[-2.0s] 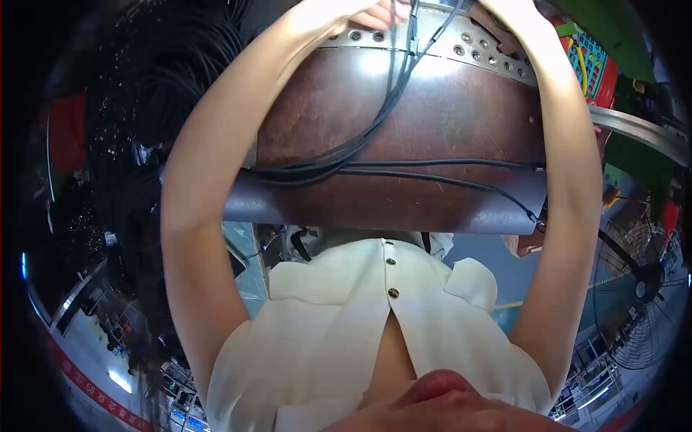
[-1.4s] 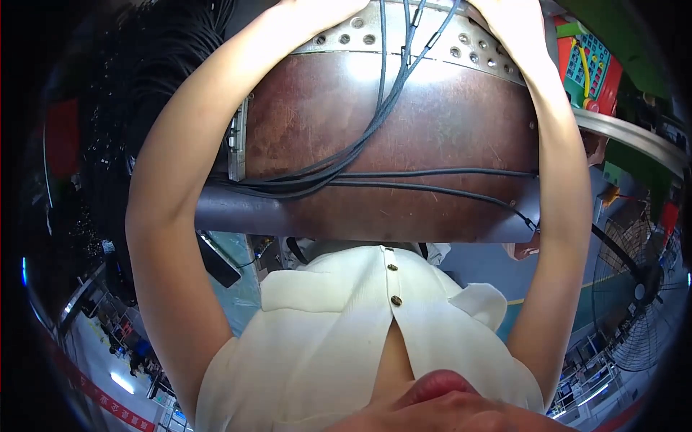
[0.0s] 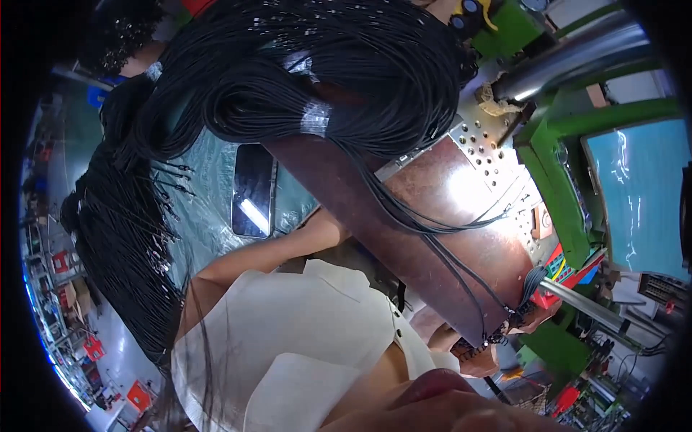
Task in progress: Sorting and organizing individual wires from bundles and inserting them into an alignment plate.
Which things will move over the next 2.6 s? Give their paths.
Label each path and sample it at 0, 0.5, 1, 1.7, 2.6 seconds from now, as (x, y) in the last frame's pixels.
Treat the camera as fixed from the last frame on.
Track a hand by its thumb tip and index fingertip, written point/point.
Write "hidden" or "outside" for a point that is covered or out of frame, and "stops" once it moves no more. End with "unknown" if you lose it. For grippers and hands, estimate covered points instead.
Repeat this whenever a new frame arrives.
taped bundle of black cables with metal connectors: (119, 248) (119, 248) (119, 248) (119, 248) (136, 286)
slotted metal alignment plate: (416, 153) (416, 153) (416, 153) (416, 153) (440, 153)
left hand: (358, 226)/(362, 218) outside outside (397, 274)/(433, 263) (88, 194)/(86, 197)
right hand: (427, 342)/(430, 336) (423, 145)/(436, 105) (415, 115)/(453, 71) (486, 323)/(509, 316) (439, 149)/(458, 128)

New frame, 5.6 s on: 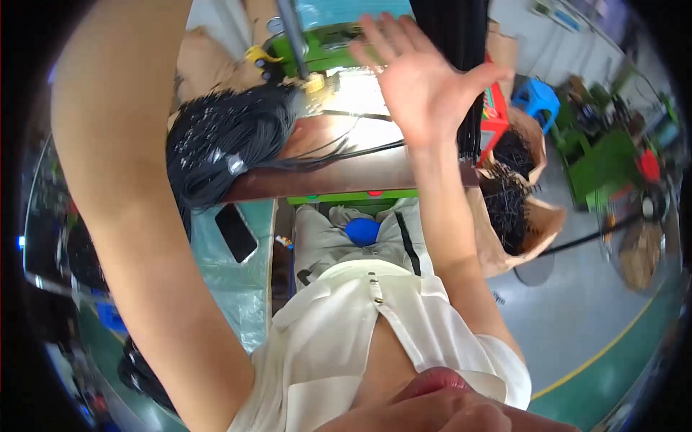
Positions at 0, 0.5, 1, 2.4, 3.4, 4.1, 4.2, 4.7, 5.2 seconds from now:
taped bundle of black cables with metal connectors: hidden (377, 76) (238, 27) (274, 78) (285, 87) (315, 89) (293, 95) (337, 111) (353, 120)
right hand: (504, 66)/(401, 10) (538, 64)/(514, 32) unknown

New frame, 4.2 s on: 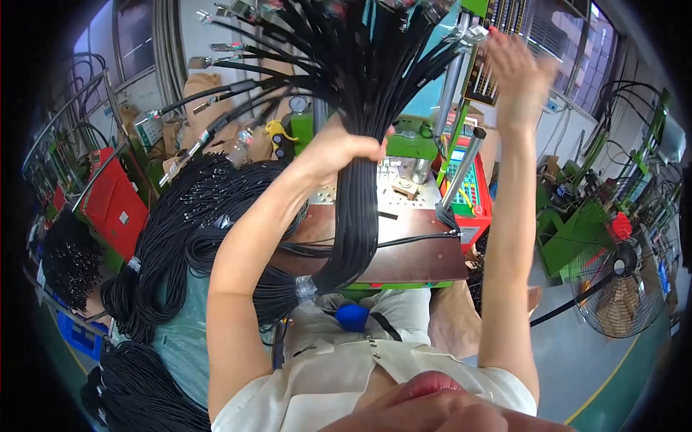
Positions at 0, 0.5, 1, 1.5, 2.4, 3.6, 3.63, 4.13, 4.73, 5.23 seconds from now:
taped bundle of black cables with metal connectors: (358, 200) (383, 214) (391, 220) (433, 235) (378, 262) (369, 232) (369, 232) (331, 226) stops
slotted metal alignment plate: (382, 214) (382, 214) (382, 214) (382, 214) (382, 214) (382, 214) (382, 214) (367, 185) (390, 192) (376, 219)
left hand: (395, 154)/(401, 136) (414, 166)/(423, 148) (419, 178)/(421, 167) (460, 237)/(461, 199) (258, 290)/(274, 259) (384, 230)/(377, 219) (386, 228)/(381, 218) (385, 226)/(380, 224) (408, 218)/(402, 221) (401, 225)/(410, 235)
right hand: (470, 31)/(447, 27) (363, 117)/(350, 76) (422, 126)/(423, 96) (470, 206)/(479, 192) (492, 255)/(482, 240) (491, 230)/(472, 251) (498, 221)/(479, 236) (380, 197)/(373, 191) (401, 199)/(392, 193) (405, 216)/(398, 212)

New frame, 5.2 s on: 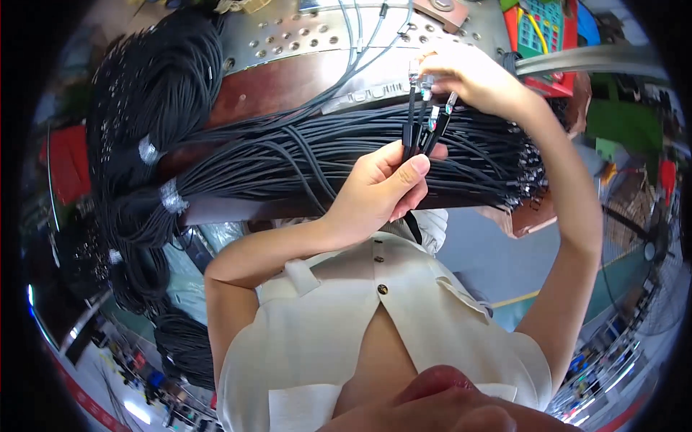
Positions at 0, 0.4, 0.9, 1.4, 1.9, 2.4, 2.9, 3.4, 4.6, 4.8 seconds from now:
left hand: (426, 155)/(443, 161) (384, 137)/(404, 149) (341, 141)/(368, 149) (327, 133)/(357, 142) (334, 129)/(363, 140) (327, 143)/(356, 149) (338, 138)/(369, 158) (347, 138)/(375, 159) (293, 189)/(301, 207) (304, 181)/(332, 185)
right hand: (435, 79)/(421, 68) (425, 125)/(411, 102) (389, 106)/(371, 97) (389, 103)/(369, 94) (364, 104)/(354, 94) (390, 90)/(380, 78) (386, 99)/(375, 86) (391, 98)/(373, 84) (489, 92)/(489, 81) (474, 83)/(466, 64)

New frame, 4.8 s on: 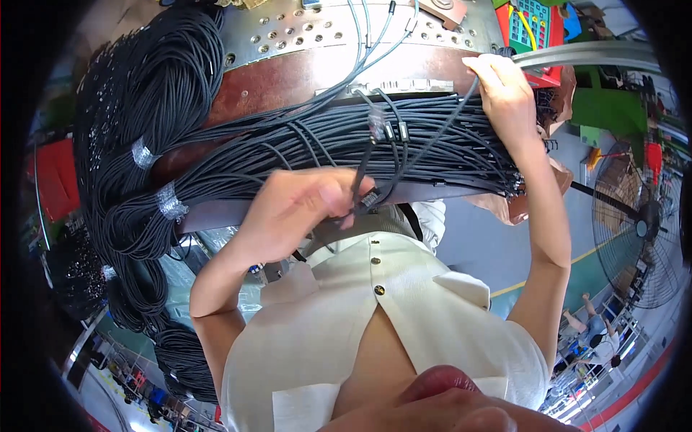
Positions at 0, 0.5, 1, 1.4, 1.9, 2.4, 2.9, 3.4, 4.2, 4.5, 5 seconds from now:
coiled bundle of black cables: (175, 92) (175, 92) (175, 92) (175, 92) (175, 92) (172, 93) (167, 104) (173, 89) stops
slotted metal alignment plate: (389, 87) (389, 84) (389, 86) (372, 85) (375, 89) (383, 86) (383, 86) (383, 86) (377, 90) (372, 88) (370, 98)
slotted metal alignment plate: hidden hidden hidden hidden hidden (391, 2) outside (353, 32) (362, 36) stops
left hand: (330, 172)/(353, 177) (423, 122)/(408, 101) (324, 6)/(372, 34) (443, 133)/(435, 159) (406, 186)/(411, 152) outside (397, 18)/(421, 36) (77, 128)/(106, 116) unknown
right hand: (476, 79)/(470, 61) (411, 92)/(413, 80) (411, 90)/(413, 78) (460, 89)/(452, 74) (423, 94)/(428, 86) outside outside (390, 42)/(390, 15) (439, 78)/(430, 65) (434, 71)/(423, 58) (396, 94)/(387, 79)

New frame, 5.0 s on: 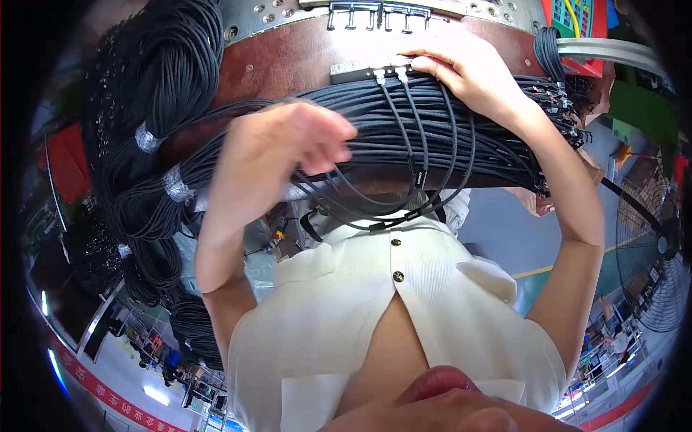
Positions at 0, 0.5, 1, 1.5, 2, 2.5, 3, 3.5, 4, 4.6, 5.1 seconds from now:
slotted metal alignment plate: (389, 70) (389, 11) outside outside outside outside hidden hidden hidden hidden hidden
slotted metal alignment plate: (398, 5) (398, 5) (398, 5) (398, 5) (398, 5) (398, 5) (398, 5) (398, 5) (398, 5) outside (432, 48)
black plastic molding runner: (378, 16) (378, 16) (378, 16) (378, 16) (378, 16) (378, 16) (378, 16) (378, 16) (656, 159) hidden hidden
left hand: (311, 114)/(339, 126) outside outside outside (305, 203)/(300, 189) (307, 176)/(302, 160) (314, 200)/(309, 183) (411, 138)/(360, 73) (249, 120)/(243, 103) (535, 162)/(511, 156) (564, 179)/(552, 190)
right hand: (419, 67)/(409, 48) outside outside outside (514, 185)/(518, 171) (498, 166)/(506, 153) (544, 165)/(552, 151) (433, 24)/outside (639, 126)/(642, 113) outside (466, 42)/(451, 27)

